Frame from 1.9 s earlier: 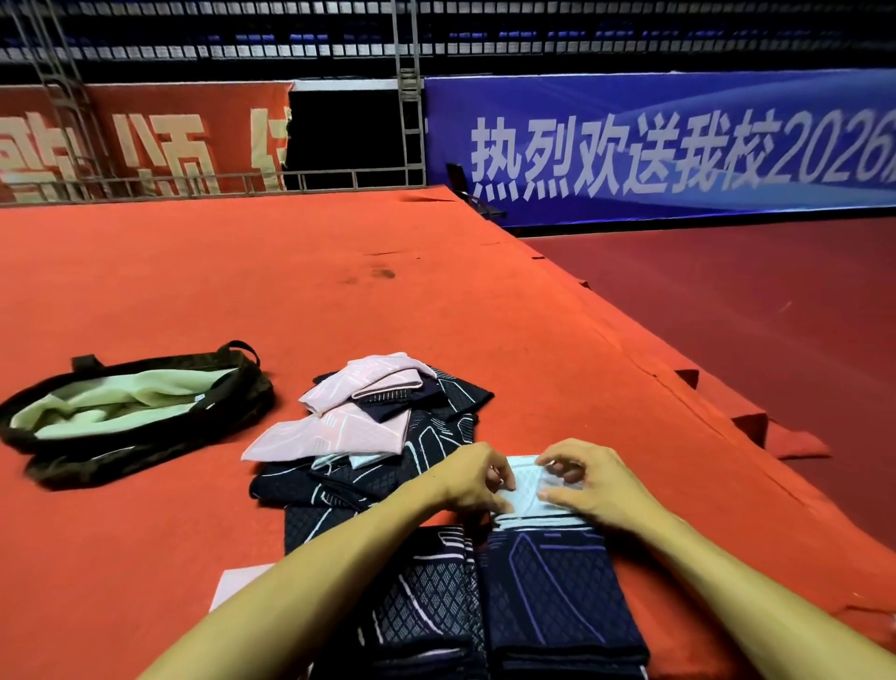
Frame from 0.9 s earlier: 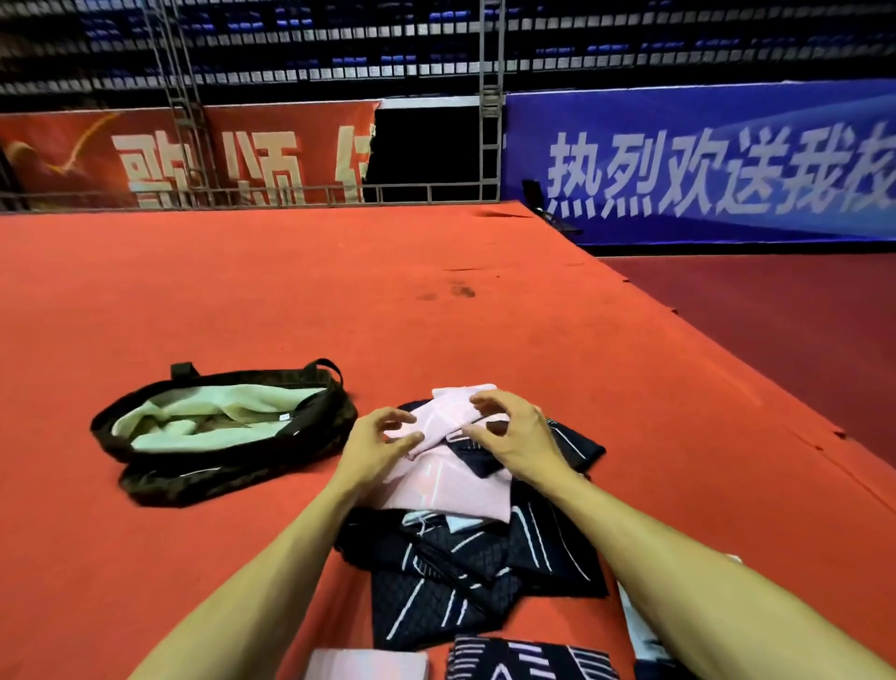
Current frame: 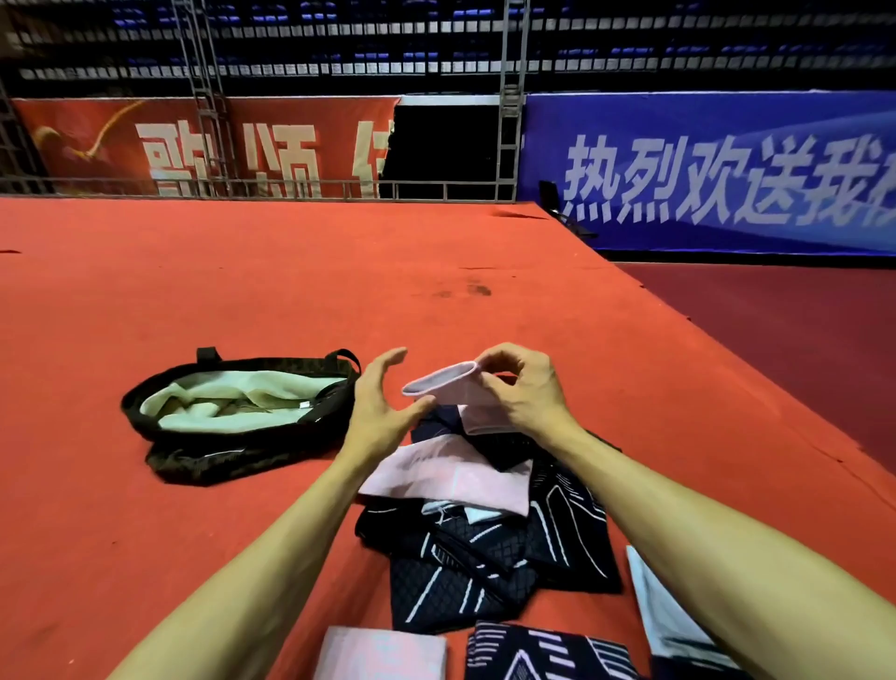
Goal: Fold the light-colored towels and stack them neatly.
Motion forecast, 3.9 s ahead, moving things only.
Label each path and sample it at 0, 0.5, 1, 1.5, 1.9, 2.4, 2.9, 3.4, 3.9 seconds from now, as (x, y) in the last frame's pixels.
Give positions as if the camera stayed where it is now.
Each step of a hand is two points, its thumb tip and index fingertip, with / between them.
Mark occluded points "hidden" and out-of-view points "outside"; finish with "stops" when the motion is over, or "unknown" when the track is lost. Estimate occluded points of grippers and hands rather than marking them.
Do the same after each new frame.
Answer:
pink knit sleeve: (459, 386) (507, 391) (513, 491) (509, 492) (516, 500) (514, 542) (508, 544) (507, 544) (462, 506)
left hand: (431, 402)/(409, 354) (469, 309)/(471, 306) (487, 409)/(487, 404) (482, 398)/(487, 395) (489, 411)/(496, 406) (487, 554)/(494, 544) (478, 538)/(483, 529) (482, 531)/(491, 509) (403, 489)/(426, 471)
right hand: (476, 374)/(475, 369) (565, 312)/(578, 293) (547, 409)/(559, 398) (531, 406)/(541, 395) (553, 422)/(567, 412) (554, 574)/(566, 564) (547, 553)/(551, 540) (548, 539)/(549, 520) (509, 492)/(512, 471)

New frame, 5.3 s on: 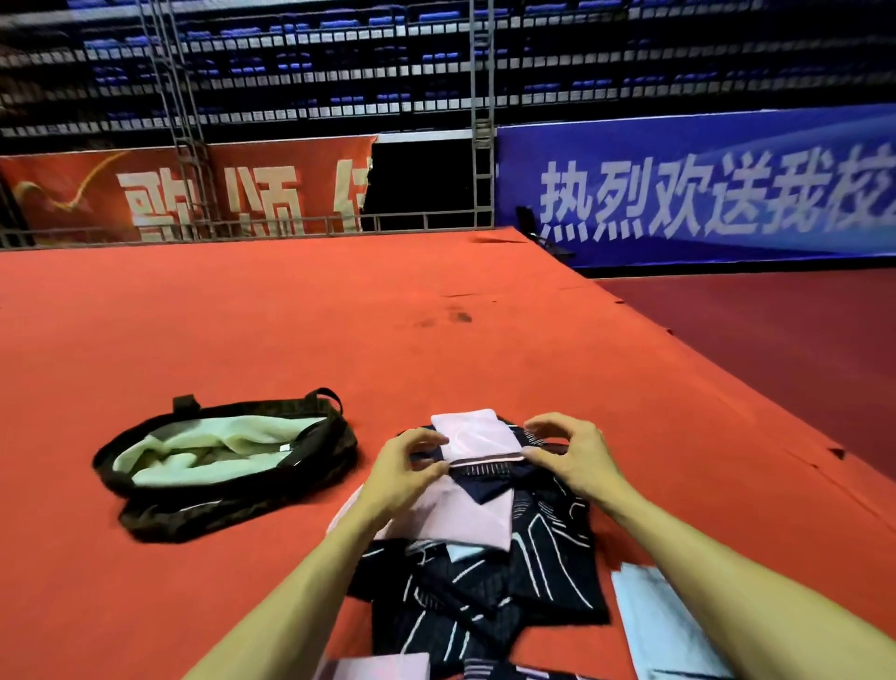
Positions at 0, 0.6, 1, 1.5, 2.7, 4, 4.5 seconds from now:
pink knit sleeve: (476, 436) (476, 430) (501, 433) (512, 501) (501, 515) (497, 569) (494, 573)
left hand: (443, 469)/(446, 445) (452, 452)/(459, 449) (462, 415)/(473, 419) (466, 381)/(477, 392) (475, 413)/(480, 411) (476, 576)/(481, 533) (459, 584)/(470, 536)
right hand: (523, 456)/(523, 432) (514, 452)/(509, 434) (529, 423)/(528, 410) (552, 395)/(552, 384) (521, 429)/(521, 412) (524, 577)/(522, 542) (527, 598)/(520, 544)

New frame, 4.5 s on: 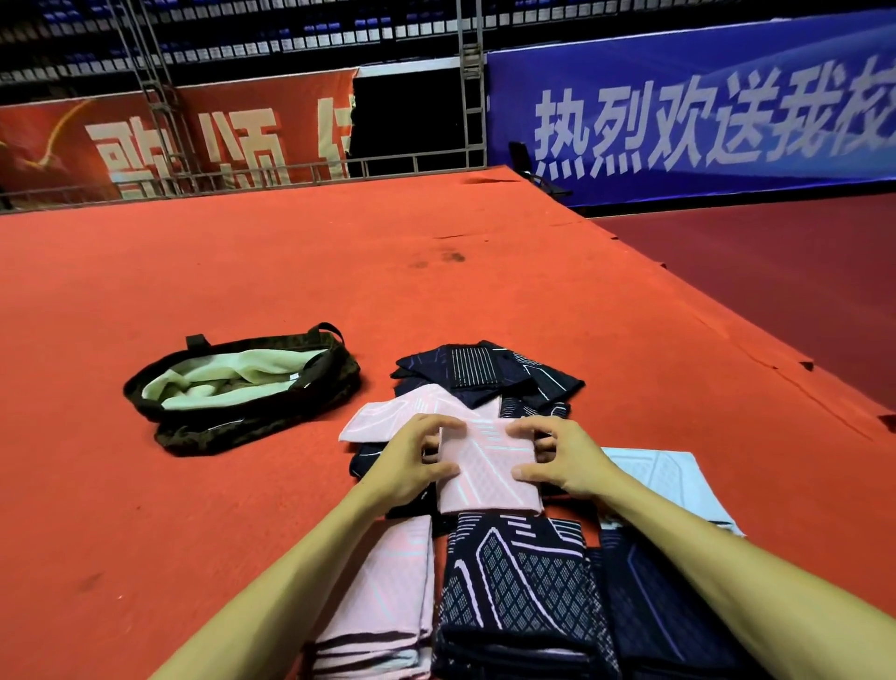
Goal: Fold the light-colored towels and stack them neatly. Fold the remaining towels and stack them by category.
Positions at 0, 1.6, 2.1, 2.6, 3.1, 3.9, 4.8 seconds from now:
pink knit sleeve: (487, 467) (381, 557) (388, 546) stops
black pinstriped wrap: (472, 366) (472, 366) (472, 366) (471, 361) (481, 361) (497, 404) (506, 418)
left hand: (455, 468)/(463, 429) (353, 585)/(368, 529) (437, 403)/(439, 387) (466, 396)/(468, 370) (471, 351)/(476, 353) (470, 347)/(469, 353) (487, 432)/(491, 399)
right hand: (512, 476)/(506, 433) (390, 588)/(386, 525) (499, 405)/(498, 381) (485, 391)/(482, 365) (496, 354)/(492, 335) (496, 352)/(497, 336) (523, 432)/(518, 387)

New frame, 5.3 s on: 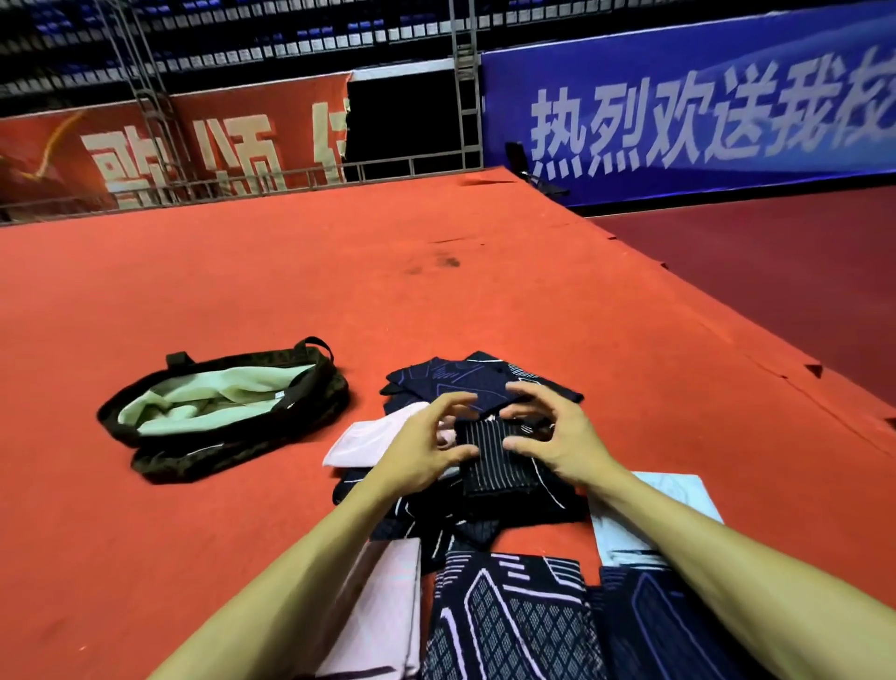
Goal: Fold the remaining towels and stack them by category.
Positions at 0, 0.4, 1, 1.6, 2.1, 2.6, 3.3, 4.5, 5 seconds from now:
black pinstriped wrap: (496, 456) (499, 467) (477, 472) (114, 672) (180, 677) (209, 651) stops
navy sleeve with purple lines: (459, 381) (459, 381) (459, 381) (459, 381) (459, 381) (459, 381) (473, 380) (476, 397) (474, 415)
left hand: (477, 449)/(480, 399) (475, 462)/(488, 410) (454, 454)/(458, 406) (172, 564)/(166, 518) (214, 612)/(215, 567) (331, 481)/(336, 456) (467, 423)/(469, 367) (430, 392)/(414, 333) (431, 326)/(416, 288)
right hand: (506, 446)/(506, 390) (508, 453)/(503, 406) (492, 441)/(487, 392) (215, 569)/(205, 505) (243, 613)/(214, 556) (404, 454)/(402, 407) (517, 418)/(502, 360) (523, 385)/(532, 309) (499, 323)/(513, 262)

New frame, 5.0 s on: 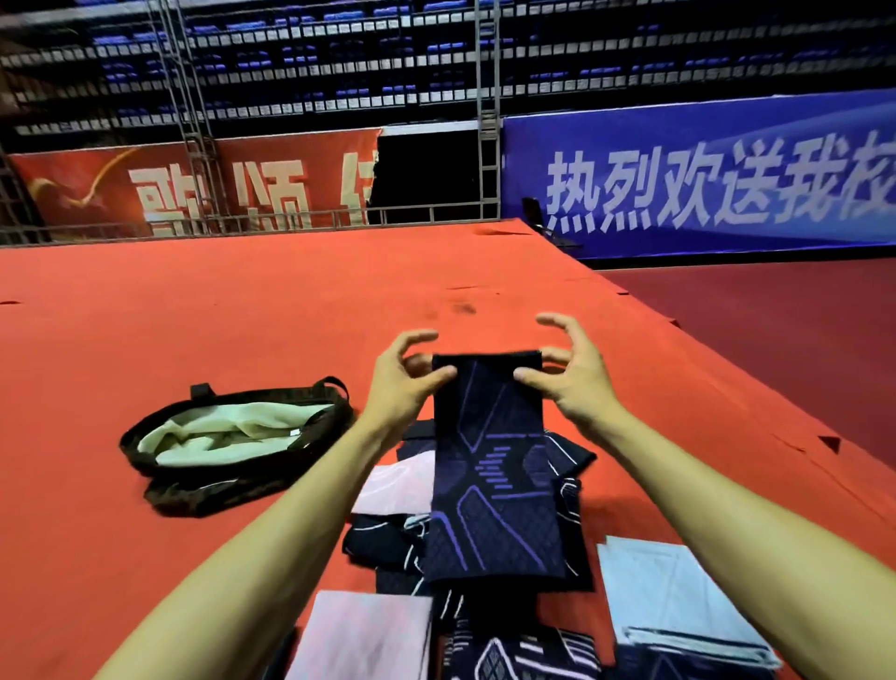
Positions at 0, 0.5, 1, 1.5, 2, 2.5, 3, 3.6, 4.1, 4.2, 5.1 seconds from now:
pink knit sleeve: (399, 485) (399, 485) (399, 485) (399, 485) (399, 485) (399, 485) (399, 485) (399, 485) (399, 485) (399, 485) (419, 479)
navy sleeve with purple lines: (491, 470) (487, 517) (489, 496) (492, 524) (492, 529) (492, 540) (508, 515) outside (680, 673) stops
left hand: (452, 377)/(440, 340) (453, 439)/(446, 407) (457, 406)/(447, 369) (452, 559)/(456, 492) (446, 486)/(454, 455) (462, 508)/(464, 461) (467, 500)/(473, 434) (646, 663)/(670, 593) (598, 583)/(605, 527) (543, 535)/(545, 485) (488, 493)/(482, 435)
right hand: (518, 379)/(535, 322) (504, 441)/(516, 398) (521, 410)/(536, 363) (530, 564)/(527, 489) (521, 503)/(525, 447) (523, 512)/(524, 464) (556, 493)/(564, 436) outside/(777, 617) (700, 592)/(701, 521) (644, 550)/(646, 483) (506, 488)/(504, 419)

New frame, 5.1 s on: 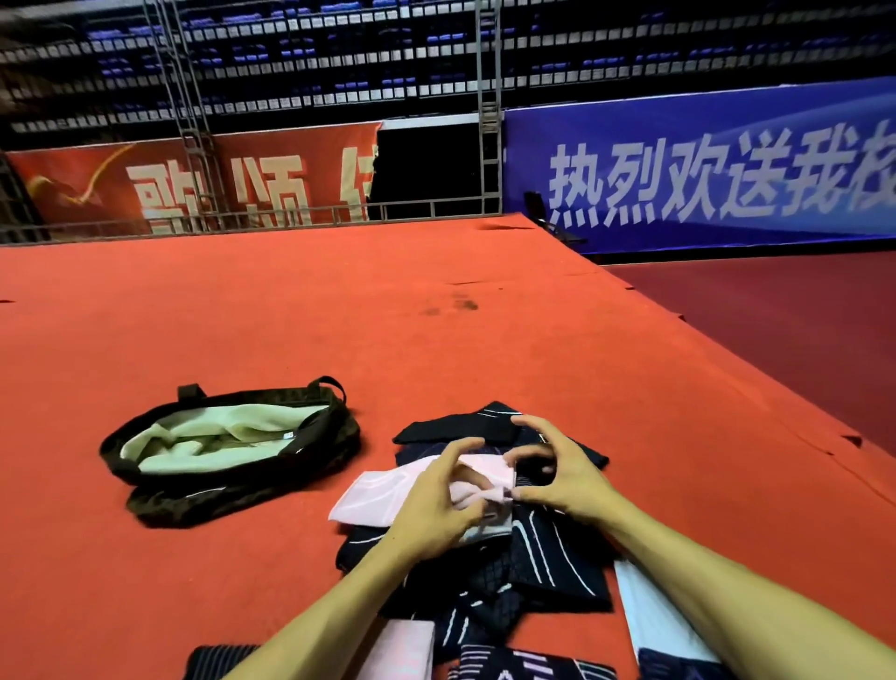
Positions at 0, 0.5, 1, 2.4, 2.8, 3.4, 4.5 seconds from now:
pink knit sleeve: (420, 491) (466, 465) (490, 543) (471, 587) (475, 577) (411, 610) outside
left hand: (495, 504)/(488, 441) (449, 436)/(437, 369) (437, 384)/(425, 327) (411, 552)/(443, 514) (448, 529)/(456, 479) (387, 491)/(393, 422) outside/(354, 614)
right hand: (514, 498)/(511, 423) (511, 443)/(524, 369) (522, 393)/(534, 307) (509, 549)/(501, 497) (508, 538)/(508, 469) (479, 478)/(477, 409) outside/(351, 621)

